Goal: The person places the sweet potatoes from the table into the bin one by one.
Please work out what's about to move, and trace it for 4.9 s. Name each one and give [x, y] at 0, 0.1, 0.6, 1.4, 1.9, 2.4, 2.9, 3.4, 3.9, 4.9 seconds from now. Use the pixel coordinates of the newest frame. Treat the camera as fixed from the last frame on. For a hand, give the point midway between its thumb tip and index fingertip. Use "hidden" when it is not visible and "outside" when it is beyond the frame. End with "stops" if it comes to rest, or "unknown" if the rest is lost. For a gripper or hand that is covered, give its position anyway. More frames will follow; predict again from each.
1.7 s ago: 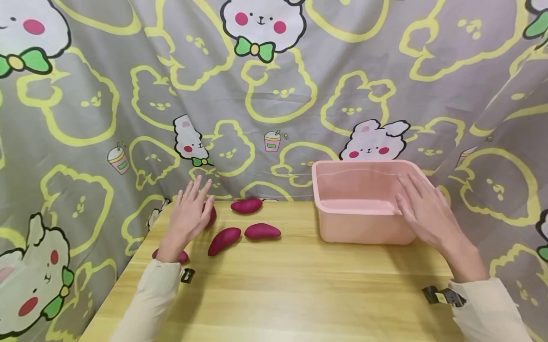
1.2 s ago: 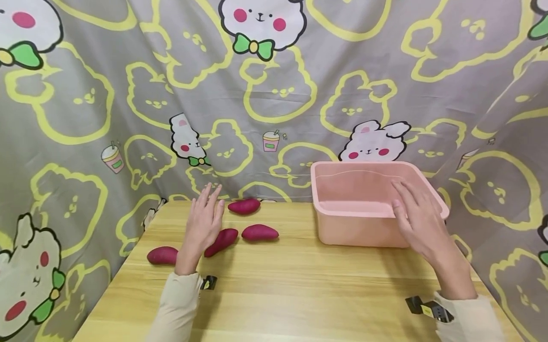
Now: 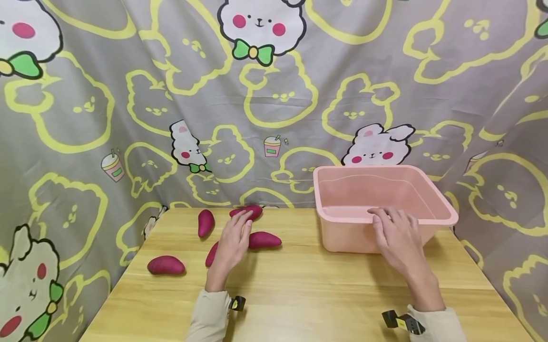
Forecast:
purple sweet potato: [264, 240] [264, 240] [264, 240] [264, 240] [267, 242] [266, 242] [266, 239] [267, 234] [270, 229] [271, 219]
left hand: [252, 218] [253, 219] [262, 228] [272, 238] [269, 241] [269, 243] [268, 238] [269, 233] [273, 227] [275, 217]

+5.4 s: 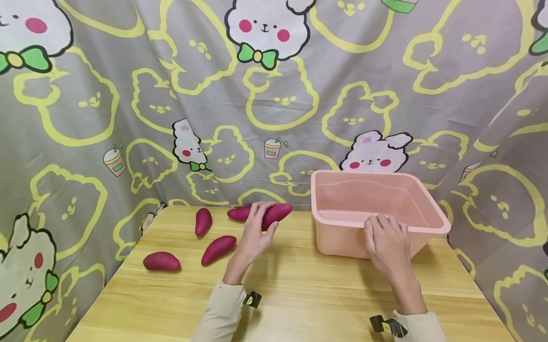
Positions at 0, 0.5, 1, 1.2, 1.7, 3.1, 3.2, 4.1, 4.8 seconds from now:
purple sweet potato: [274, 215] [283, 210] [292, 208] [297, 206] [309, 204] [332, 203] [333, 203] hidden [392, 216]
left hand: [277, 214] [282, 211] [290, 208] [295, 207] [306, 204] [332, 201] [333, 201] [338, 205] [325, 207]

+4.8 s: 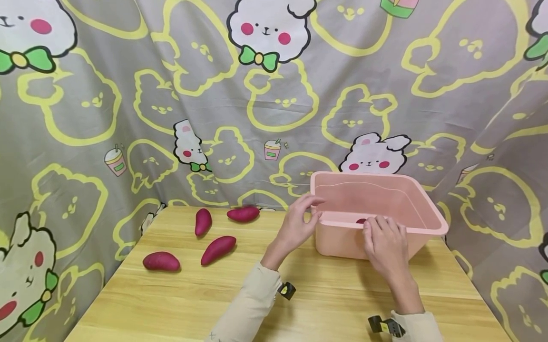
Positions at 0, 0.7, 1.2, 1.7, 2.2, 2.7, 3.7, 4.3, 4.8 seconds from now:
left hand: [324, 208] [300, 217] [286, 222] [275, 222] [265, 223] [257, 224] [239, 229] [233, 235] [230, 242]

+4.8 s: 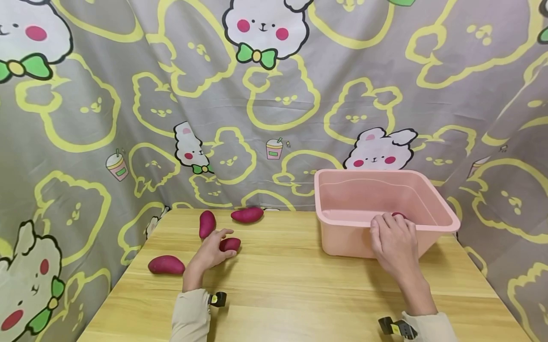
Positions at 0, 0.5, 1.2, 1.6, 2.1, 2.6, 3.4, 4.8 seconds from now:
purple sweet potato: [224, 249] [224, 249] [224, 248] [224, 246] [224, 241] [225, 237] [226, 229] [235, 225]
left hand: [233, 244] [231, 248] [230, 247] [230, 245] [230, 240] [230, 233] [231, 227] [239, 220]

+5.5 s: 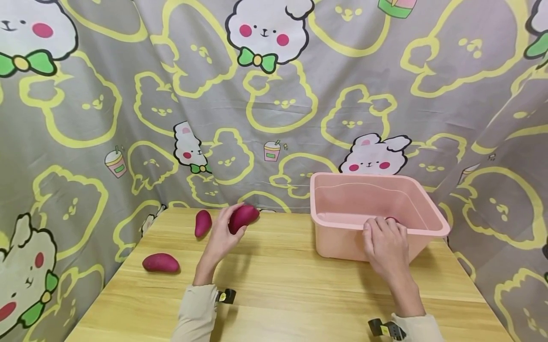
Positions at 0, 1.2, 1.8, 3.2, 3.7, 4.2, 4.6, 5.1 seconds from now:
purple sweet potato: [241, 218] [254, 209] [264, 209] [282, 205] [291, 205] [302, 204] [312, 204] [320, 203]
left hand: [244, 217] [258, 207] [268, 206] [285, 201] [291, 200] [304, 199] [312, 199] [322, 196]

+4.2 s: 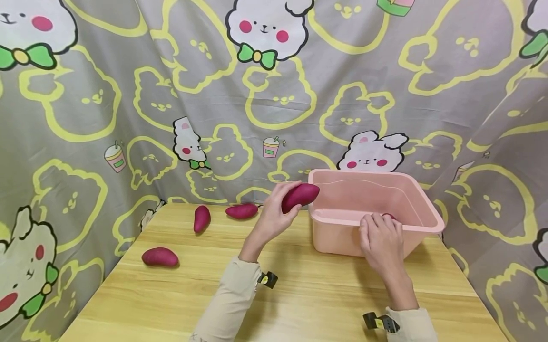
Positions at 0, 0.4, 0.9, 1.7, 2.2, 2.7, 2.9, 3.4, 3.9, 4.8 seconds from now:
purple sweet potato: [300, 197] [309, 196] [317, 195] [329, 197] [331, 201] [331, 206] [330, 211] stops
left hand: [302, 195] [310, 195] [319, 192] [330, 195] [333, 199] [334, 203] [334, 204] [331, 206] [319, 207] [295, 216]

